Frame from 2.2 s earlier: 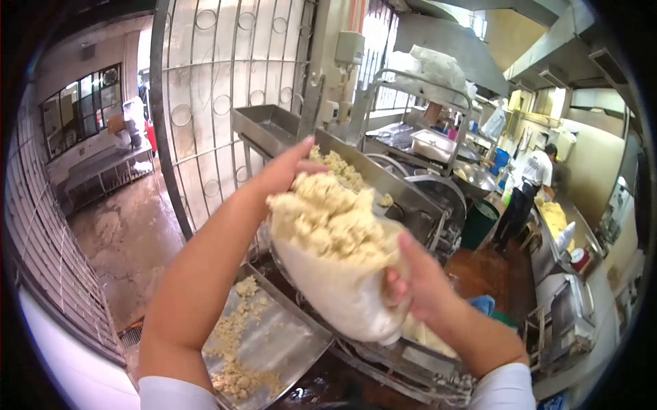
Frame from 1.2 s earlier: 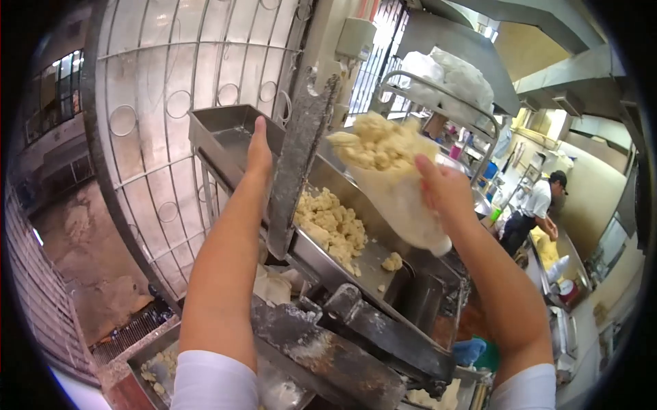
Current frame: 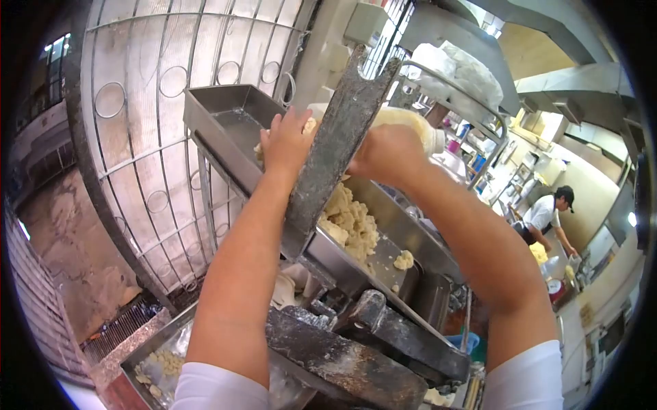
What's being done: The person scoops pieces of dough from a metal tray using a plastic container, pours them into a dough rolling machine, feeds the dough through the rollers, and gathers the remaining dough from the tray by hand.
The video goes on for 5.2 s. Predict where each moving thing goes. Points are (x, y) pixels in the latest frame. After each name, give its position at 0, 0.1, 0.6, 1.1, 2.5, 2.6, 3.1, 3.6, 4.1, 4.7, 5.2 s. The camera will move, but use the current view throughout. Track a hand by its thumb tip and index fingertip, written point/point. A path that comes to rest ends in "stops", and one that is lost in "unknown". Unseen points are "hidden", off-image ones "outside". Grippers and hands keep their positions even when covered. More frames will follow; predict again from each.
white plastic jug scoop: (398, 127) (400, 135) (404, 131) (418, 137) (511, 254) (523, 271) (535, 308) (537, 321) (533, 326) (525, 335) (522, 335)
heap of crumbly dough pieces: (308, 128) (309, 133) (344, 189) (347, 194) (335, 206) (335, 206) (335, 206) (335, 206) (335, 206) (335, 206) (380, 232)
left hand: (317, 125)/(306, 112) (314, 132)/(308, 122) (325, 128)/(329, 128) (335, 170)/(325, 158) (285, 226)/(304, 227) (405, 248)/(395, 254) (370, 290)/(360, 287) (436, 260)/(430, 263) (421, 270)/(412, 282) (392, 217)/(380, 213) (452, 226)/(430, 231)
right hand: (344, 169)/(372, 155) (351, 177)/(378, 163) (363, 181)/(386, 163) (380, 194)/(405, 178) (519, 294)/(530, 295) (540, 300)/(536, 299) (553, 331)/(541, 324) (551, 338)/(542, 334) (544, 341)/(535, 340) (536, 351)/(529, 348) (536, 343)/(526, 345)

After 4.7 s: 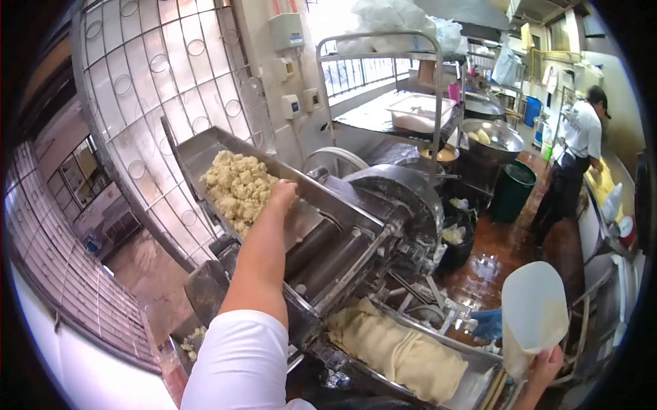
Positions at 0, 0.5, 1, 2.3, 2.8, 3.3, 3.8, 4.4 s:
white plastic jug scoop: (534, 316) (510, 316) (398, 388) (259, 350) (232, 375) (221, 374) (211, 343) (225, 359)
batch of loose dough crumbs: (193, 343) (193, 343) (193, 343) (193, 343) (207, 369) (223, 372) (209, 340) (229, 365)
left hand: (297, 182)/(295, 182) (277, 171)/(272, 182) (159, 319)/(158, 319) (183, 369)/(188, 372) (219, 379)/(213, 379) (195, 335)/(192, 331) (212, 336)/(216, 336) (196, 346)/(190, 340)
right hand: (547, 348)/(546, 339) (532, 335)/(524, 337) (410, 379)/(424, 384) (249, 368)/(260, 361) (222, 384)/(234, 384) (218, 375)/(225, 382) (206, 344)/(214, 348) (221, 366)/(231, 368)

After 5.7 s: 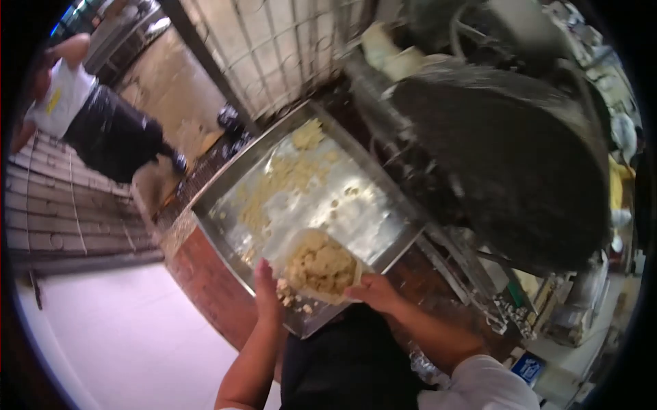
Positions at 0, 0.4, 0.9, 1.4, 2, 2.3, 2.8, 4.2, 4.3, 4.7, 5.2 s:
white plastic jug scoop: (326, 266) (439, 344) (572, 332) hidden hidden hidden hidden (621, 245) (592, 271) (565, 299) (580, 297)
heap of crumbly dough pieces: hidden outside outside outside hidden hidden hidden (561, 49) (559, 48) (556, 40) (594, 67)
batch of loose dough crumbs: (321, 266) (425, 332) (549, 313) (624, 256) (565, 37) (565, 38) (557, 51) hidden hidden hidden hidden
left hand: (253, 268)/(262, 257) (276, 243)/(278, 223) unknown
right hand: (348, 288)/(348, 285) (449, 359)/(443, 356) (573, 347)/(569, 334) unknown

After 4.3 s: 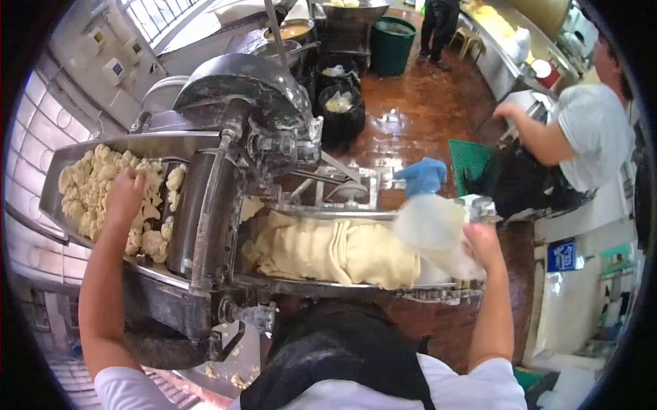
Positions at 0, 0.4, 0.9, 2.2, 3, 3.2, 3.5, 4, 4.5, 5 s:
white plastic jug scoop: (436, 236) (469, 257) (477, 255) stops
left hand: (144, 171)/(138, 176) (141, 166)/(138, 180) (156, 148)/(157, 167) (141, 165)/(131, 176) (159, 150)/(158, 155) (107, 164)/(99, 168) (121, 173)/(113, 186) (166, 157)/(161, 170) (182, 156)/(181, 165) (153, 131)/(158, 143)
right hand: (465, 223)/(465, 238) (491, 233)/(495, 244) (407, 221)/(414, 224) (386, 234)/(390, 232) (371, 251)/(375, 251) (363, 251)/(367, 250) (361, 256)/(366, 256) (385, 251)/(389, 252) (379, 252)/(383, 251) (352, 252)/(356, 252)

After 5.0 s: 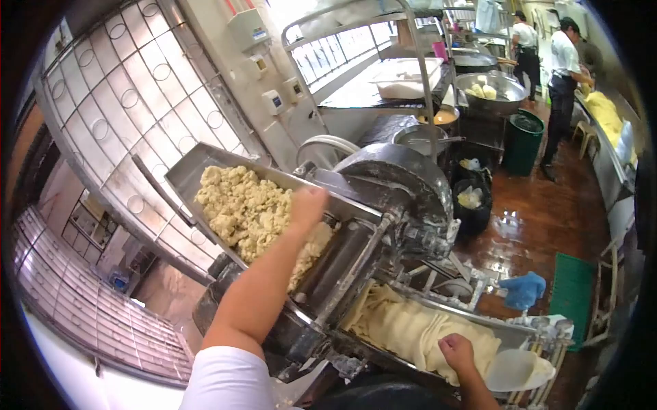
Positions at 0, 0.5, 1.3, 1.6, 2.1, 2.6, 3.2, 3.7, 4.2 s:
heap of crumbly dough pieces: (251, 215) (257, 210) (264, 213) (263, 214) (260, 205) (249, 211) (257, 211) (262, 212) (262, 212)
flat rolled dough sheet: (421, 333) (421, 333) (421, 333) (421, 333) (421, 333) (439, 326) (440, 330) (388, 314) (395, 317)
left hand: (321, 187)/(320, 197) (325, 207)/(316, 213) (304, 208)/(289, 208) (318, 225)/(309, 228) (333, 221)/(322, 229) (289, 177)/(282, 187) (222, 175)/(218, 184) (275, 214)/(258, 210) (290, 232)/(283, 235)
right hand: (441, 341)/(444, 342) (451, 358)/(454, 359) (463, 349)/(466, 350) (461, 343)/(462, 344) (430, 342)/(431, 342) (358, 265)/(342, 267) (363, 269)/(352, 270) (382, 295)/(376, 295) (421, 321)/(420, 314)

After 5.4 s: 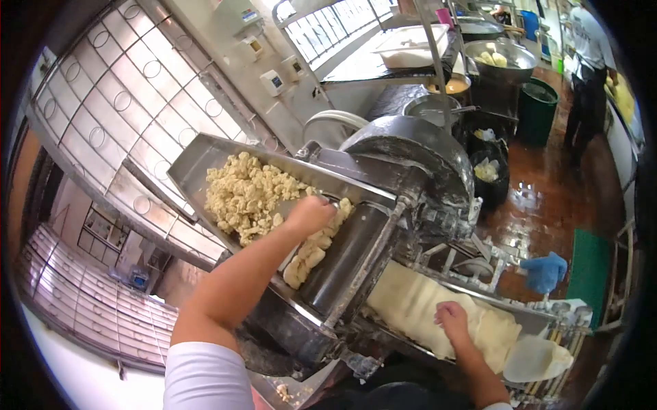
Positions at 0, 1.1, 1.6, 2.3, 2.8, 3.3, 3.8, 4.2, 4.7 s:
heap of crumbly dough pieces: (257, 200) (262, 203) (265, 205) (266, 203) (265, 205) (267, 208) (269, 206) (270, 207) (274, 202)
flat rolled dough sheet: (426, 313) (446, 309) (411, 299) (418, 308) (427, 311) (429, 315) stops
left hand: (331, 206)/(327, 210) (268, 190)/(258, 192) (298, 194)/(277, 186) (317, 211)/(314, 213) (341, 207)/(333, 205) (252, 172)/(246, 178) (277, 206)/(265, 208) (315, 228)/(301, 226) (311, 215)/(302, 224)
right hand: (440, 306)/(437, 306) (366, 254)/(354, 255) (408, 283)/(407, 279) (451, 319)/(451, 313) (484, 324)/(484, 320) (488, 319)/(487, 325) (484, 317)/(483, 324) (486, 316)/(485, 324) (492, 317)/(492, 317)

